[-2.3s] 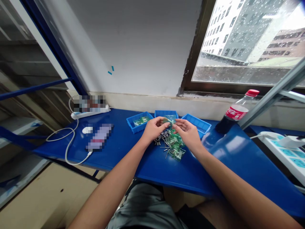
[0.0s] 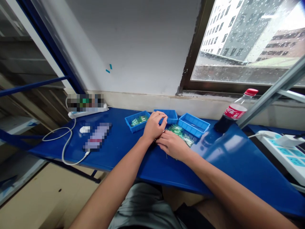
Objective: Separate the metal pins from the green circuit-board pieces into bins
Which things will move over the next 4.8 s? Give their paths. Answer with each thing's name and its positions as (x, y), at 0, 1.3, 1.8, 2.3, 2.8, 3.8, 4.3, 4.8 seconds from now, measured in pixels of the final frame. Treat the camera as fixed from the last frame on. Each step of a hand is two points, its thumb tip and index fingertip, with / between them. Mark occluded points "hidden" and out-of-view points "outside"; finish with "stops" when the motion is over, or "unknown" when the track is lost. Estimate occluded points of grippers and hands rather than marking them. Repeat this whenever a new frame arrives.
left hand: (167, 118)/(169, 119) (173, 126)/(173, 123) (174, 125)/(174, 127) (170, 127)/(173, 124) (173, 125)/(173, 127) (169, 128)/(173, 119) (173, 126)/(173, 128) (170, 129)/(173, 126)
right hand: (159, 144)/(155, 144) (173, 127)/(174, 125) stops

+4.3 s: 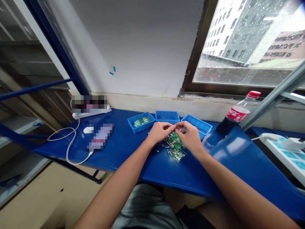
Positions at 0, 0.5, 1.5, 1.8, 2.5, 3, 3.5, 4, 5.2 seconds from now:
left hand: (175, 127)/(175, 129) (172, 130)/(176, 128) (172, 125)/(172, 118) (173, 126)/(172, 119) (163, 124)/(166, 119) (158, 122)/(161, 120) (156, 122)/(160, 122) (155, 123)/(159, 123) (170, 126)/(174, 126)
right hand: (176, 128)/(175, 127) (175, 127)/(174, 127) (175, 126)/(177, 123) (175, 126)/(176, 122) (177, 123)/(173, 123) (178, 123)/(176, 120) (182, 125)/(178, 121) (183, 126)/(178, 123) (171, 138)/(172, 140)

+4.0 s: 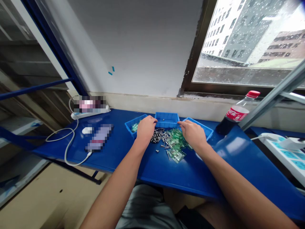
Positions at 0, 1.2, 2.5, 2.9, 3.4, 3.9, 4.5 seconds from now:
green circuit-board piece: hidden hidden (178, 126) (171, 122) (173, 121) (173, 123) (175, 121)
left hand: (155, 123)/(159, 123) (169, 127)/(174, 126) (179, 132)/(177, 121) (173, 125)/(171, 122) (174, 126)/(172, 120) (172, 126)/(175, 123) (172, 123)/(168, 115)
right hand: (182, 126)/(178, 123) (170, 138)/(171, 140) (179, 122)/(182, 121) (174, 126)/(176, 120) (177, 124)/(179, 122) (180, 121)/(177, 120) (176, 125)/(178, 124)

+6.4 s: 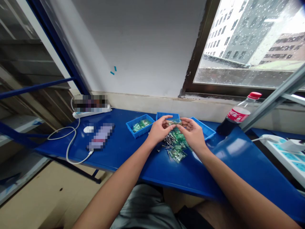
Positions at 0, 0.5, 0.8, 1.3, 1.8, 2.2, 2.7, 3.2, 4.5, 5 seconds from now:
green circuit-board piece: (173, 122) (174, 122) (163, 118) hidden hidden hidden hidden hidden hidden hidden
thin metal pin: hidden hidden hidden hidden hidden (166, 132) (176, 126) (178, 126) (175, 126) (174, 126)
left hand: (176, 127)/(174, 118) (176, 126)/(174, 120) (166, 119)/(168, 115) (155, 119)/(152, 125) (167, 120)/(169, 119) (168, 120)/(172, 122) (175, 130)/(176, 127) (177, 127)/(177, 132) (175, 128)/(175, 128) (172, 130)/(175, 127)
right hand: (177, 125)/(180, 120) (177, 125)/(179, 121) (179, 124)/(179, 120) (169, 135)/(167, 132) (160, 151)/(153, 153) (170, 134)/(166, 134) (176, 129)/(175, 125) (177, 129)/(175, 127) (176, 129)/(173, 127) (174, 129)/(174, 127)

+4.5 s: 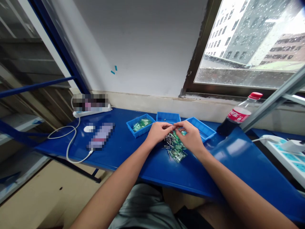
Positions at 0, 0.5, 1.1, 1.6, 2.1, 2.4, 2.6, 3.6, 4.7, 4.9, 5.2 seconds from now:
left hand: (175, 127)/(176, 128) (173, 129)/(175, 127) (176, 127)/(176, 129) (173, 130)/(175, 126) (174, 127)/(173, 123) (173, 127)/(172, 120) (172, 124)/(171, 120) (173, 125)/(176, 125) (179, 131)/(178, 124) (178, 129)/(176, 123) (175, 125)/(173, 120)
right hand: (177, 129)/(174, 126) (175, 128)/(175, 127) (176, 129)/(176, 127) (174, 128)/(175, 126) (175, 127)/(178, 123) (175, 127)/(178, 123) (176, 126)/(177, 123) (177, 134)/(175, 134) (180, 123)/(183, 122) (178, 124)/(180, 121) (177, 126)/(179, 122)

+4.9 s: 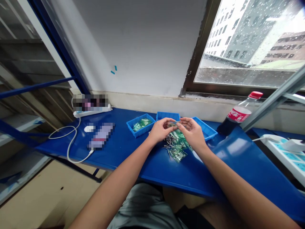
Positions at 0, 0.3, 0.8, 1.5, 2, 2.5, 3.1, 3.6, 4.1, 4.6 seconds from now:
left hand: (178, 128)/(176, 122) (175, 125)/(173, 120) (179, 132)/(180, 123) (175, 125)/(173, 120) (178, 128)/(176, 121) (175, 127)/(173, 118) (177, 128)/(176, 123) (172, 124)/(169, 115) (172, 127)/(171, 119) (170, 124)/(174, 121)
right hand: (178, 124)/(180, 121) (177, 125)/(178, 121) (183, 120)/(180, 119) (176, 125)/(176, 125) (180, 122)/(175, 122) (177, 124)/(178, 121) (179, 123)/(178, 122) (179, 123)/(180, 120) (177, 126)/(177, 123) (180, 126)/(177, 124)

